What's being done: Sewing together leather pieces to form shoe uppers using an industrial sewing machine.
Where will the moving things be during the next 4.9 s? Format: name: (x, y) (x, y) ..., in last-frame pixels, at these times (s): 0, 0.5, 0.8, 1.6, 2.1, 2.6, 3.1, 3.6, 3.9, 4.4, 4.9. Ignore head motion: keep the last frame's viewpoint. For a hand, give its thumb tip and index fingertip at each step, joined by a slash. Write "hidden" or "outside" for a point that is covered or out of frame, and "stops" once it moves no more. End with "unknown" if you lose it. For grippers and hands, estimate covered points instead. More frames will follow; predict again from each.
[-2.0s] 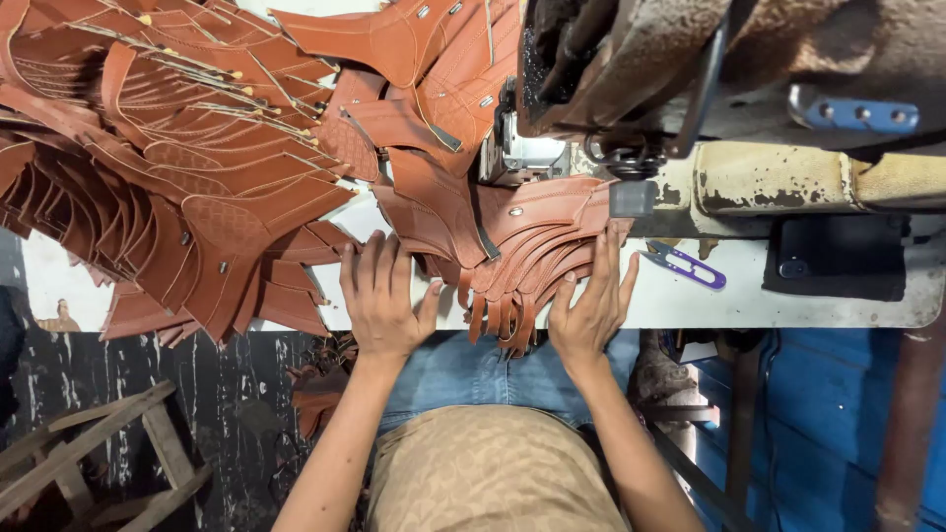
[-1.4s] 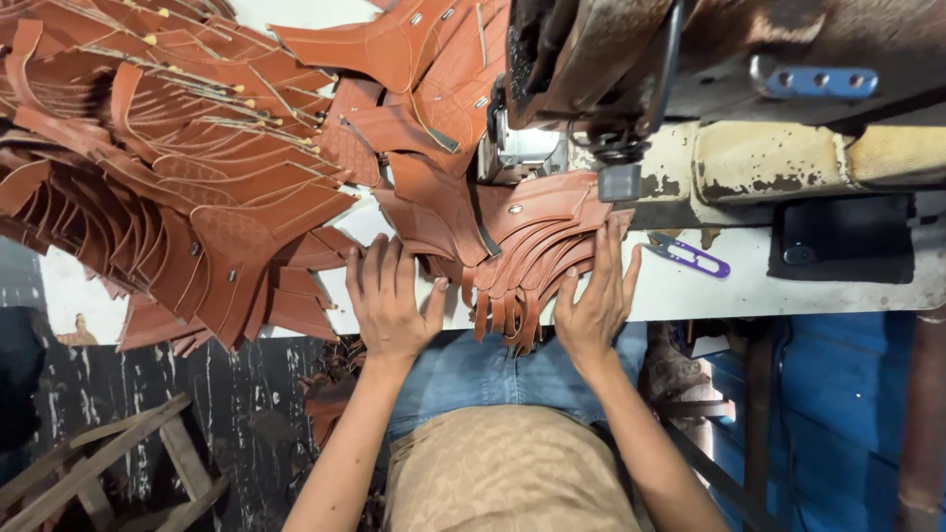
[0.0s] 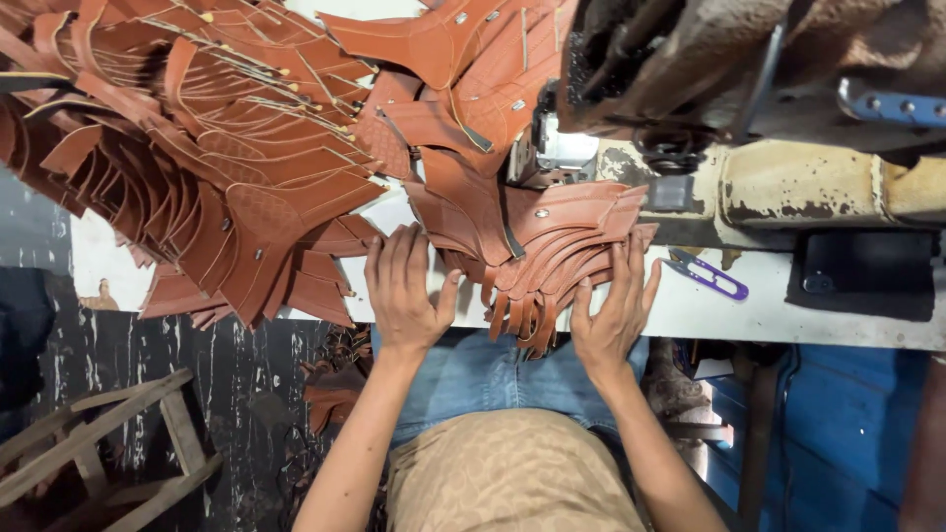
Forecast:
brown Y-shaped leather upper: (520, 216) (520, 216) (520, 216) (531, 217) (547, 222) (489, 165) (509, 118) (509, 120) (507, 111) (499, 76) (481, 96)
left hand: (458, 268)/(422, 233) (467, 271)/(428, 228) (470, 270)/(432, 227) (527, 235)/(520, 202) (540, 261)/(541, 218) (502, 174)/(448, 97) (538, 91)/(550, 76) (537, 73)/(546, 79) (538, 74)/(546, 70) (523, 84)/(532, 72) (502, 114)/(516, 108)
right hand: (585, 278)/(618, 240) (597, 278)/(625, 243) (602, 279)/(627, 244) (594, 291)/(629, 256) (613, 278)/(626, 264) (564, 199)/(584, 140) (547, 185)/(576, 149) (539, 203)/(552, 180) (544, 195)/(547, 166) (571, 167)/(560, 121) (593, 176)/(564, 130)

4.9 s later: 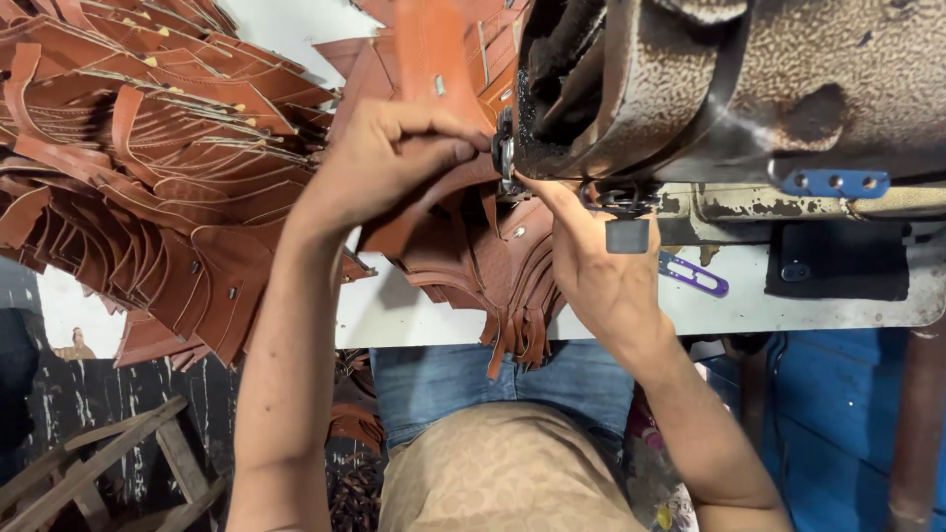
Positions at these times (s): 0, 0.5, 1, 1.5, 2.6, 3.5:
brown Y-shaped leather upper: (448, 126) (456, 209) (493, 221) (498, 200) (497, 174) (496, 162)
left hand: (469, 157)/(483, 149) (492, 218)/(506, 205) (492, 218)/(485, 156) (478, 170)/(484, 144) (503, 207)/(486, 154) (486, 171)/(502, 148)
right hand: (566, 209)/(532, 170) (565, 209)/(558, 180) (546, 269)/(540, 225) (506, 250)/(538, 184) (542, 227)/(551, 188) (589, 207)/(588, 205)

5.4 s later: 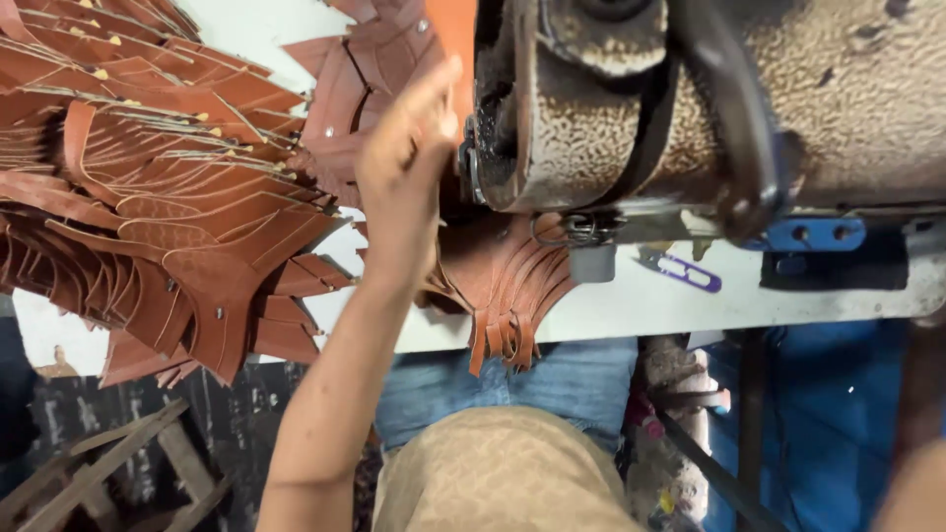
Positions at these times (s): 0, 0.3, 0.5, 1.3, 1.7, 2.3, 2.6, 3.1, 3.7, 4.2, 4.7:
brown Y-shaped leather upper: (451, 44) (400, 77) (417, 54) (365, 69) stops
brown Y-shaped leather upper: (482, 248) (482, 248) (482, 248) (493, 259) (424, 233) (436, 158) (430, 149) (430, 124) (395, 146) (409, 221) (448, 226)
left hand: (443, 118)/(424, 61) (362, 90)/(372, 68) (381, 78)/(388, 58) (488, 302)/(467, 273) (426, 248)/(371, 184) (442, 136)/(456, 132) (440, 125)/(449, 125) (438, 115)/(449, 111) (410, 179)/(426, 168) (427, 230)/(432, 211) (433, 208)/(417, 155)

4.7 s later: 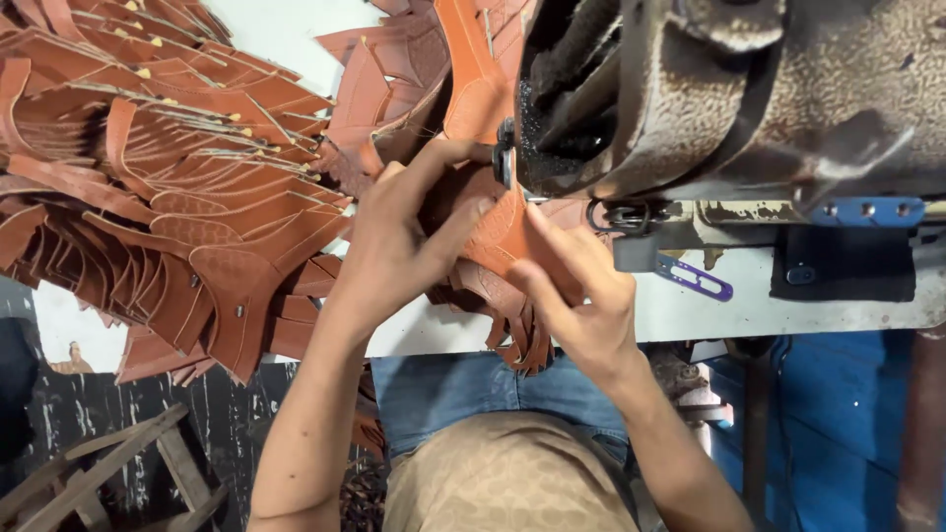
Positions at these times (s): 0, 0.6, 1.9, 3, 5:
brown Y-shaped leather upper: (488, 222) (486, 183) (505, 165) (485, 165) (370, 72)
left hand: (486, 200)/(472, 150) (474, 162)/(480, 146) (489, 182)/(493, 140) (467, 185)/(486, 153) (474, 184)/(451, 161)
right hand: (525, 261)/(536, 209) (546, 237)/(556, 211) (528, 242)/(538, 205) (593, 226)/(572, 204) outside/(944, 303)

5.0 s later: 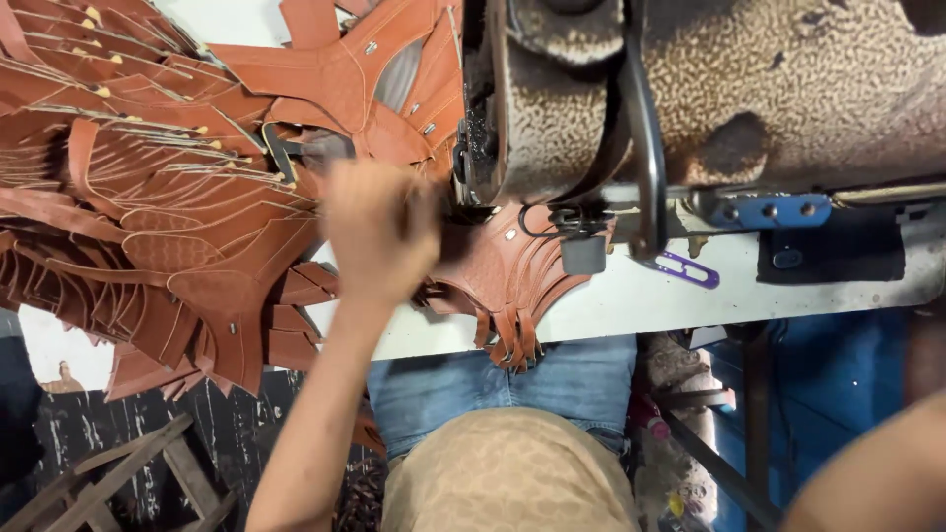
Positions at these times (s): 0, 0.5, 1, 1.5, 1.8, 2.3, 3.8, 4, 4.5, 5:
brown Y-shaped leather upper: (488, 251) (479, 268) (396, 216) (427, 166) (423, 148) (403, 117) (443, 227) (456, 208) (438, 184) (434, 201)
left hand: (433, 189)/(408, 167) (477, 295)/(450, 255) (394, 232)/(348, 161) (437, 146)/(449, 132) (437, 127)/(448, 124) (428, 138)/(439, 127) (421, 209)/(408, 167) (424, 188)/(426, 158) (417, 175)/(426, 159) (422, 212)/(430, 171)
right hand: (926, 311)/(916, 290) (538, 305)/(555, 274) (484, 251)/(483, 257) (472, 244)/(485, 216) (465, 255)/(478, 217) (501, 234)/(487, 198) (478, 264)/(489, 208) (473, 266)/(502, 200) (501, 235)/(507, 199) (480, 251)/(497, 203)

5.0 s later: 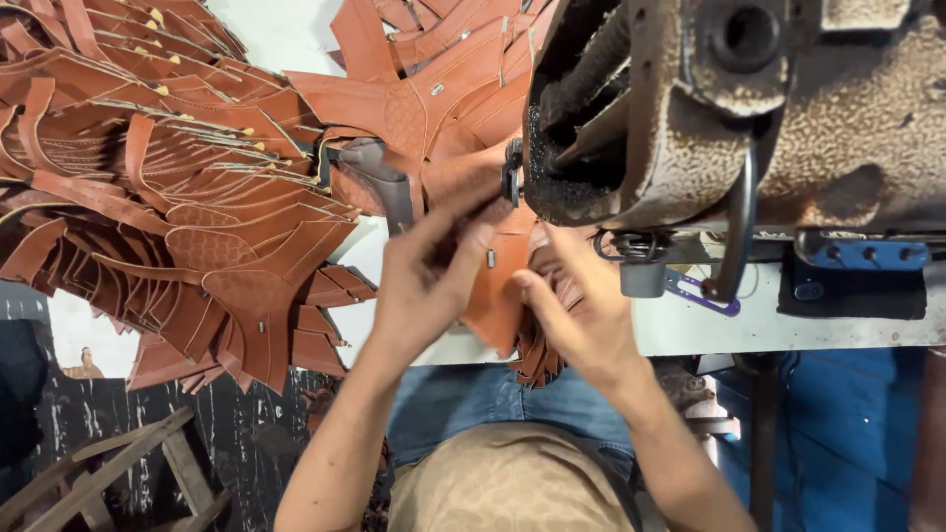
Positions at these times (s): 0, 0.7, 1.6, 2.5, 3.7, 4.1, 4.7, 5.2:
brown Y-shaped leather upper: (491, 214) (497, 188) (514, 186) (472, 165) (514, 115) (439, 68) (417, 97) (417, 97)
brown Y-shaped leather upper: (494, 273) (494, 273) (494, 273) (494, 273) (494, 273) (494, 273) (578, 300) (488, 261)
left hand: (481, 224)/(492, 186) (498, 212)/(496, 176) (502, 154)/(510, 130) (485, 210)/(495, 190) (529, 180)/(537, 159) (450, 95)/(424, 64) (531, 322)/(514, 300) (482, 282)/(437, 244)
right hand: (533, 264)/(555, 219) (538, 258)/(546, 215) (551, 248)/(561, 222) (604, 290)/(606, 271) unknown

